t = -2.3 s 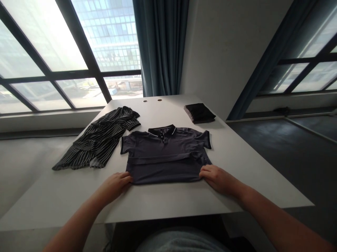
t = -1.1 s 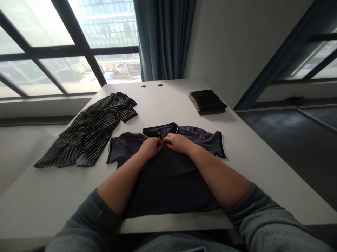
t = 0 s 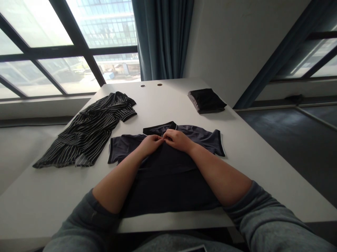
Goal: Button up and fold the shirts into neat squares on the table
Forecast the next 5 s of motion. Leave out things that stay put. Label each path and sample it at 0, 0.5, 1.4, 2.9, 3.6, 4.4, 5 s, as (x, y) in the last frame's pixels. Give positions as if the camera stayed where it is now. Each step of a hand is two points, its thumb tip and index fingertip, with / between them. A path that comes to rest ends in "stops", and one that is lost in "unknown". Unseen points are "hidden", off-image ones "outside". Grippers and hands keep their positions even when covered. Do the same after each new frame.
right hand: (166, 140)/(164, 140) (164, 140)/(163, 141) (165, 142)/(162, 141) (167, 144)/(162, 148) (166, 138)/(164, 138) stops

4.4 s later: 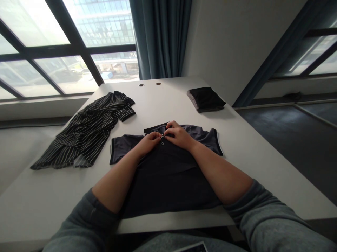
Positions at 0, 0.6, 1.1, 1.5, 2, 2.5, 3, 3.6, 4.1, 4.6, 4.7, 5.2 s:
left hand: (164, 139)/(162, 139) (163, 138)/(162, 137) (163, 138)/(161, 136) (163, 137)/(161, 138) (162, 137)/(161, 138) (162, 137)/(161, 138) (163, 138)/(162, 141) (165, 138)/(163, 141) (162, 138)/(159, 142) (162, 138)/(159, 139) (163, 139)/(160, 139) (159, 143)/(163, 132)
right hand: (166, 137)/(164, 137) (164, 136)/(164, 137) (165, 137)/(162, 135) (165, 138)/(162, 137) (163, 138)/(163, 135) (163, 138)/(162, 136) (167, 139)/(165, 138) (165, 139)/(164, 140) (163, 139)/(161, 140) (166, 136)/(162, 130) (168, 134)/(162, 124) (167, 137)/(161, 134)

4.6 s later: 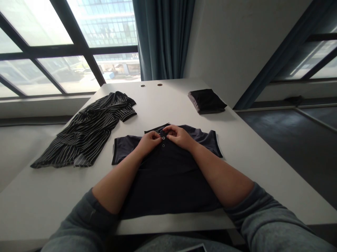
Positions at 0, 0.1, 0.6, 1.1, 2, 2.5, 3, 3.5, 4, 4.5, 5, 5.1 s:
left hand: (163, 139)/(159, 140) (164, 140)/(160, 140) (160, 144)/(164, 133) (161, 140)/(162, 139) (159, 136)/(159, 136) (158, 133)/(157, 131) (157, 133)/(157, 131) (160, 135)/(159, 133) (160, 134)/(159, 133) (159, 137)/(158, 133) (163, 138)/(161, 136) (162, 138)/(161, 136)
right hand: (167, 137)/(163, 131) (169, 135)/(163, 125) (168, 138)/(162, 135) (168, 140)/(164, 139) (168, 138)/(163, 137) (169, 137)/(167, 136) (170, 134)/(167, 134) (166, 138)/(164, 139) (164, 137)/(161, 138) stops

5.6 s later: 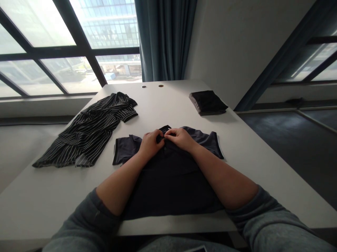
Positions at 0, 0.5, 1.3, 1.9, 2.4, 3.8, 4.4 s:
left hand: (163, 140)/(163, 137) (164, 137)/(166, 135) (164, 137)/(167, 138) (164, 138)/(165, 135) (163, 138)/(164, 135) (149, 139)/(150, 137) (152, 131)/(151, 128)
right hand: (166, 136)/(164, 138) (166, 135)/(165, 132) (167, 134)/(171, 130) (165, 135)/(168, 134) (165, 135)/(167, 134) (173, 137)/(166, 134) (176, 133)/(176, 130)

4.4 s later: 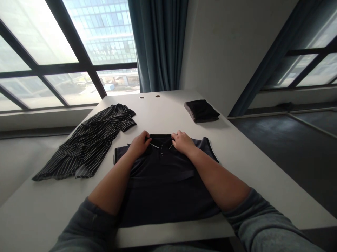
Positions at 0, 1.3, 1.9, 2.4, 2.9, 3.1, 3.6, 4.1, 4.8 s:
dark navy polo shirt with white trim: (165, 178) (164, 168) (164, 167) (164, 166) (164, 165) (163, 164) stops
left hand: (150, 138)/(149, 136) (148, 135)/(149, 131) (150, 132)/(151, 130) (150, 133)/(152, 127) (151, 130)/(149, 128) (149, 129)/(147, 129) (145, 129)/(143, 126) (115, 145)/(114, 146) (134, 192)/(139, 177)
right hand: (173, 140)/(173, 137) (173, 138)/(173, 136) (172, 134)/(170, 132) (170, 130)/(168, 127) (169, 127)/(168, 124) (169, 126)/(169, 124) (174, 125)/(177, 123) (207, 136)/(208, 136) (196, 179)/(190, 164)

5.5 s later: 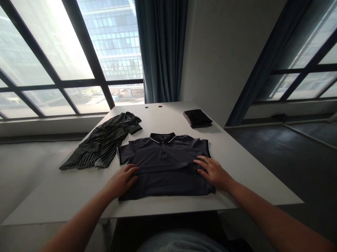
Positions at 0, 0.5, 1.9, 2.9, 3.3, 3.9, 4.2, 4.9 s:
left hand: (136, 177)/(140, 169) (148, 145)/(148, 140) (152, 139)/(149, 135) (128, 149)/(123, 145) (126, 148)/(121, 143) (141, 162)/(142, 153) (141, 167)/(141, 160) (133, 165)/(131, 167)
right hand: (198, 169)/(193, 161) (191, 144)/(191, 138) (174, 141)/(174, 135) unknown

